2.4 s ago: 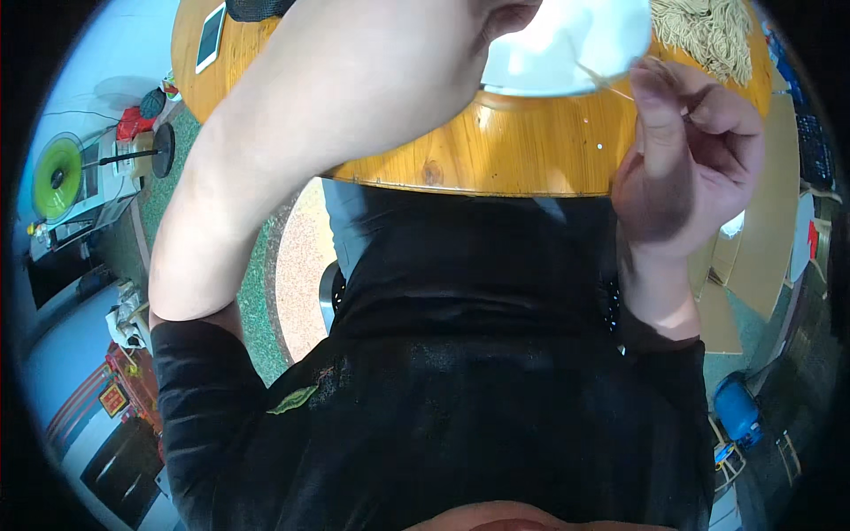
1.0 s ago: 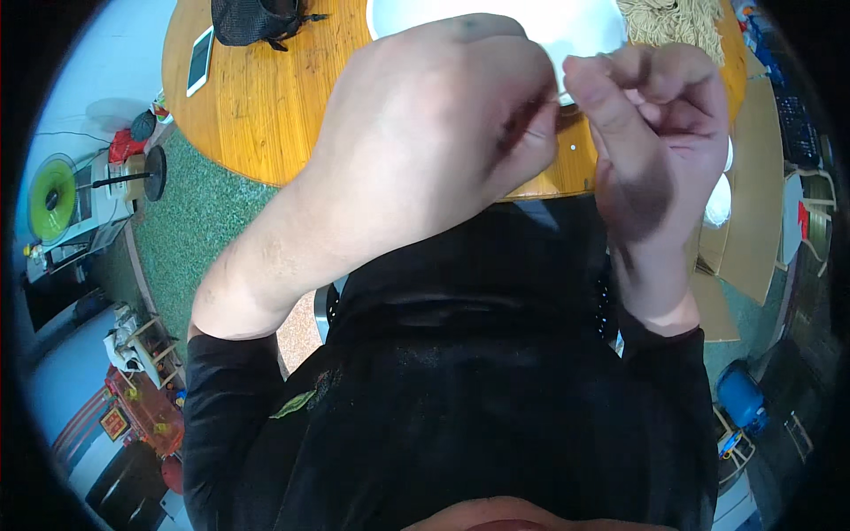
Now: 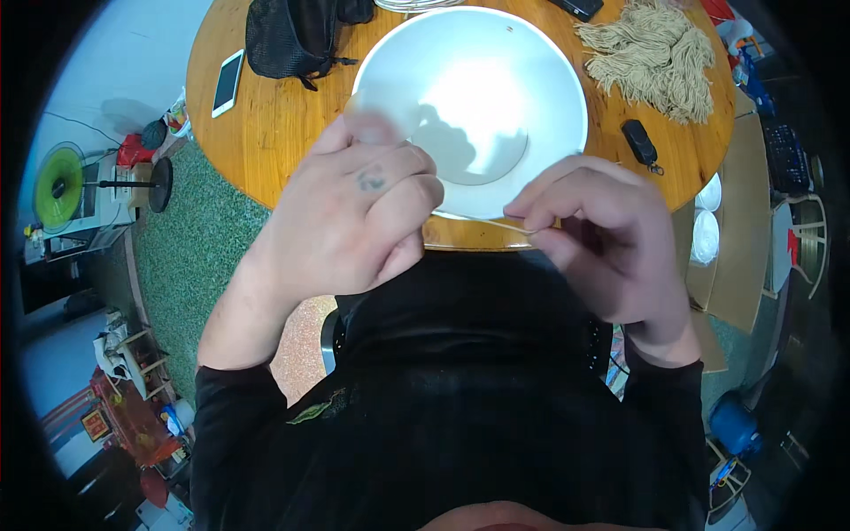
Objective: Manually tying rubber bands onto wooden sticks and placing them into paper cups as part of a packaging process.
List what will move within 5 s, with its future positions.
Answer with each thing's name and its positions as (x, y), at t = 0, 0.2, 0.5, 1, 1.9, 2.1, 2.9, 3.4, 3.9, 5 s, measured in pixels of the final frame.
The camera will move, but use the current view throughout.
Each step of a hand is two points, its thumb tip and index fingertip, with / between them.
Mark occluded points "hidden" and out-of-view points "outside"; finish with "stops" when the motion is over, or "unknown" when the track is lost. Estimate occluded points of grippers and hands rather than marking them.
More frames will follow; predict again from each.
orange paper bucket with white inside: (471, 113) (449, 114) (417, 119) (436, 132) (420, 134) (380, 121) (358, 101) (358, 101) (358, 101) (404, 107)
beige string: (489, 222) (481, 211) (512, 230) (533, 206) (535, 193) (503, 201) (406, 109) (478, 103) (472, 112) (474, 129)
left hand: (405, 211)/(420, 201) (364, 199)/(378, 182) (378, 254)/(343, 184) (393, 234)/(389, 206) (342, 193)/(325, 187) (284, 161)/(282, 159) (505, 239)/(478, 166) (458, 147)/(451, 135) (448, 125)/(442, 116) (424, 162)/(439, 111)
right hand: (546, 230)/(542, 226) (570, 243)/(566, 234) (620, 269)/(625, 257) (683, 218)/(665, 196) (756, 301)/(755, 294) (732, 334)/(722, 315) (582, 94)/(518, 37) (534, 109)/(499, 72) (488, 132)/(474, 95) (477, 164)/(488, 160)

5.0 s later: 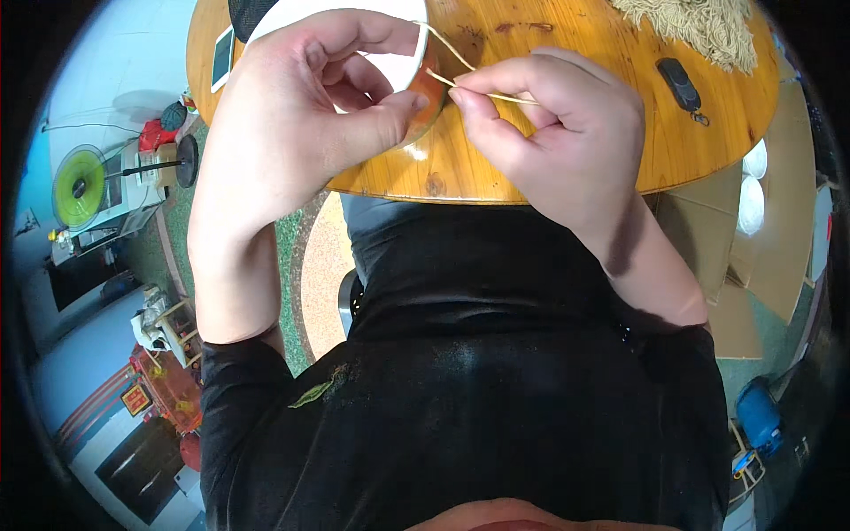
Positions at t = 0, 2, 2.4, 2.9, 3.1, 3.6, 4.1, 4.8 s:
orange paper bucket with white inside: (365, 46) (394, 59) (403, 55) (368, 69) (372, 65) (378, 38) (366, 41) (402, 60)
beige string: (458, 60) (479, 95) (482, 90) (446, 65) (447, 66) (448, 75) (438, 92) (453, 57)
left hand: (403, 106)/(416, 46) (437, 143)/(463, 92) (413, 151)/(437, 120) (360, 81)/(379, 50) (372, 85)/(396, 58) (398, 108)/(418, 84) (388, 85)/(404, 71) (392, 70)/(397, 66)
right hand: (467, 103)/(480, 95) (491, 146)/(493, 136) (489, 148)/(483, 126) (467, 124)/(477, 119) (459, 121)/(470, 112) (452, 118)/(463, 110) (462, 116)/(467, 104) (493, 94)/(506, 63)

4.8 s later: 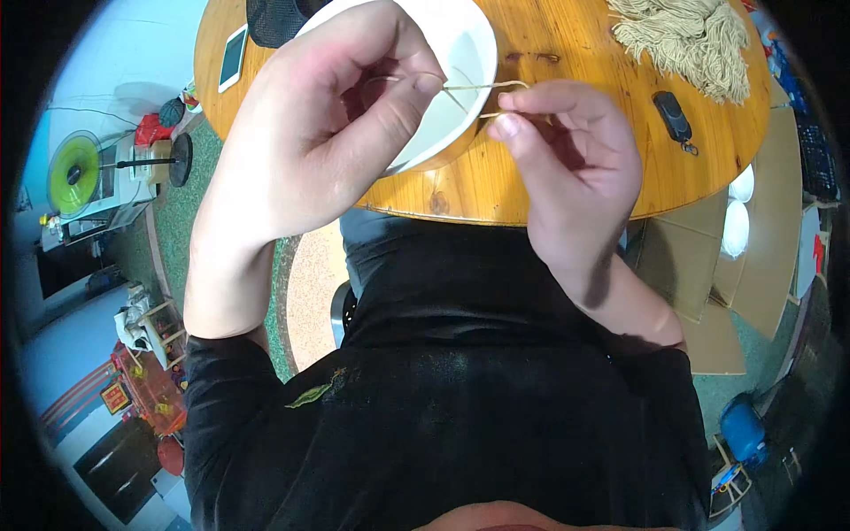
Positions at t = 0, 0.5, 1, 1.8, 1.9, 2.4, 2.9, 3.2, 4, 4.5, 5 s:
orange paper bucket with white inside: (432, 86) (431, 78) (411, 76) (411, 76) (411, 76) (387, 42) (397, 99) (410, 118) (416, 127) (421, 129) (423, 140)
beige string: (475, 88) (463, 103) (492, 110) (492, 102) (500, 95) (491, 111) (477, 109) (481, 128) (477, 135) (473, 134) (458, 133)
left hand: (420, 94)/(423, 91) (406, 97)/(414, 75) (466, 104)/(479, 82) (461, 131)/(486, 105) (459, 131)/(483, 107) (450, 122)/(463, 108) (451, 105)/(453, 119) (465, 100)/(461, 123) (485, 112)/(481, 128) (465, 71)/(479, 35) (457, 79)/(469, 50)
right hand: (506, 124)/(521, 96) (508, 123)/(515, 75) (484, 137)/(502, 80) (517, 114)/(523, 103) (516, 119)/(521, 103) (497, 140)/(517, 101) (506, 118)/(518, 106) (506, 123)/(522, 109) (493, 148)/(507, 144) (506, 189)/(508, 185) (531, 143)/(526, 124)

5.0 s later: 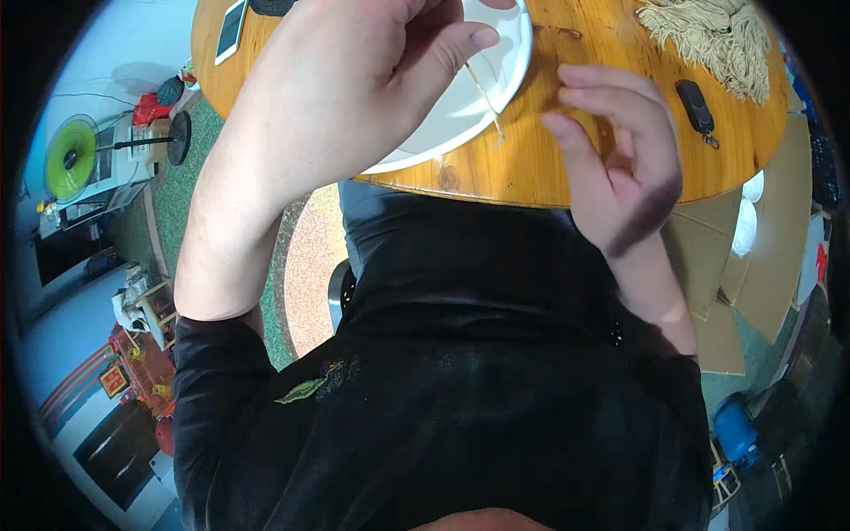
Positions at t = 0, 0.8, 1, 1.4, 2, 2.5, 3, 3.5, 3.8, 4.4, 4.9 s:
orange paper bucket with white inside: (445, 100) (445, 99) (442, 103) (409, 164) (407, 159) (427, 200) (419, 186) (429, 175) (429, 174) (416, 161) (427, 154)
beige string: (483, 96) (522, 112) (505, 102) (520, 113) (536, 64) (545, 74) (547, 62) (541, 67) (537, 58) (532, 29) (537, 34)
left hand: (486, 36)/(501, 7) (482, 49)/(484, 16) (468, 65)/(479, 35) (487, 103)/(531, 41) (465, 60)/outside (516, 105)/(509, 92) (516, 124)/(510, 126) (522, 76)/(511, 93) (524, 73)/(513, 87) (475, 48)/(532, 23) (495, 53)/(476, 63)
right hand: (561, 116)/(557, 95) (558, 89)/(543, 48) (551, 84)/(528, 57) (519, 88)/(501, 80) (526, 94)/(501, 98) (559, 63)/(514, 54) (569, 74)/(521, 53) (568, 84)/(547, 52) (557, 75)/(543, 45) (554, 37)/(537, 8) (549, 30)/outside

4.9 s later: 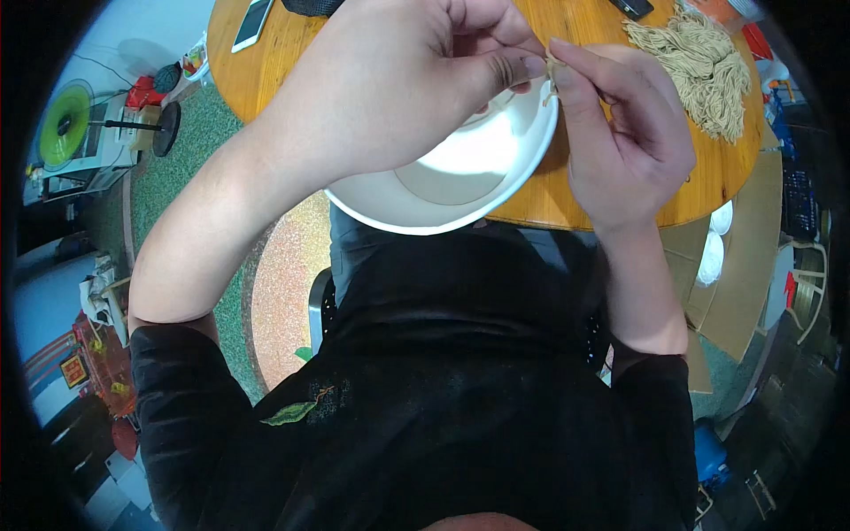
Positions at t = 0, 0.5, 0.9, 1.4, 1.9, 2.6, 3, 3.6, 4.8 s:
orange paper bucket with white inside: (452, 159) (430, 133) (428, 144) (467, 122) (458, 145) outside outside outside outside
beige string: (550, 73) (553, 96) (545, 103) outside (501, 99) outside outside outside outside
left hand: (540, 84)/(523, 88) (486, 155)/(506, 140) (496, 163)/(511, 101) unknown
right hand: (569, 72)/(564, 46) (592, 69)/(574, 68) (592, 83)/(579, 74) (608, 201)/(551, 68) (628, 140)/(485, 94) unknown

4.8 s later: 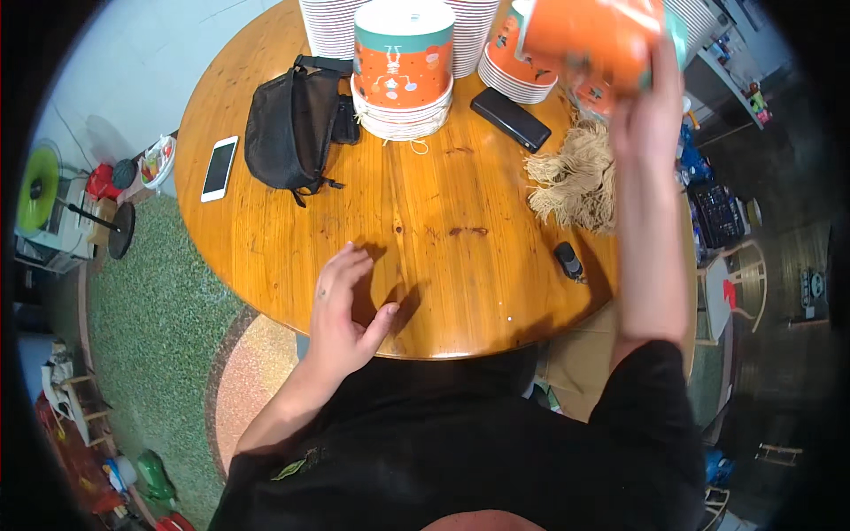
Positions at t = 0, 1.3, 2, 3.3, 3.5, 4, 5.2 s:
orange paper bucket with white inside: (600, 33) (397, 230) (390, 227) (385, 241) (385, 241) (389, 219) (386, 267)
beige string: hidden hidden (521, 194) (464, 313) (463, 330) (488, 330) (517, 322)
left hand: (392, 307)/(367, 264) (417, 309)/(400, 302) (403, 308)/(391, 302) (450, 323)/(453, 322) (448, 347)/(441, 336) (416, 285)/(422, 264) (418, 370)/(428, 350)
right hand: (640, 18)/(627, 12) (579, 191)/(586, 187) (536, 204)/(542, 205) (458, 326)/(454, 303) (471, 322)/(468, 314) (483, 292)/(469, 285) (429, 372)/(424, 372)

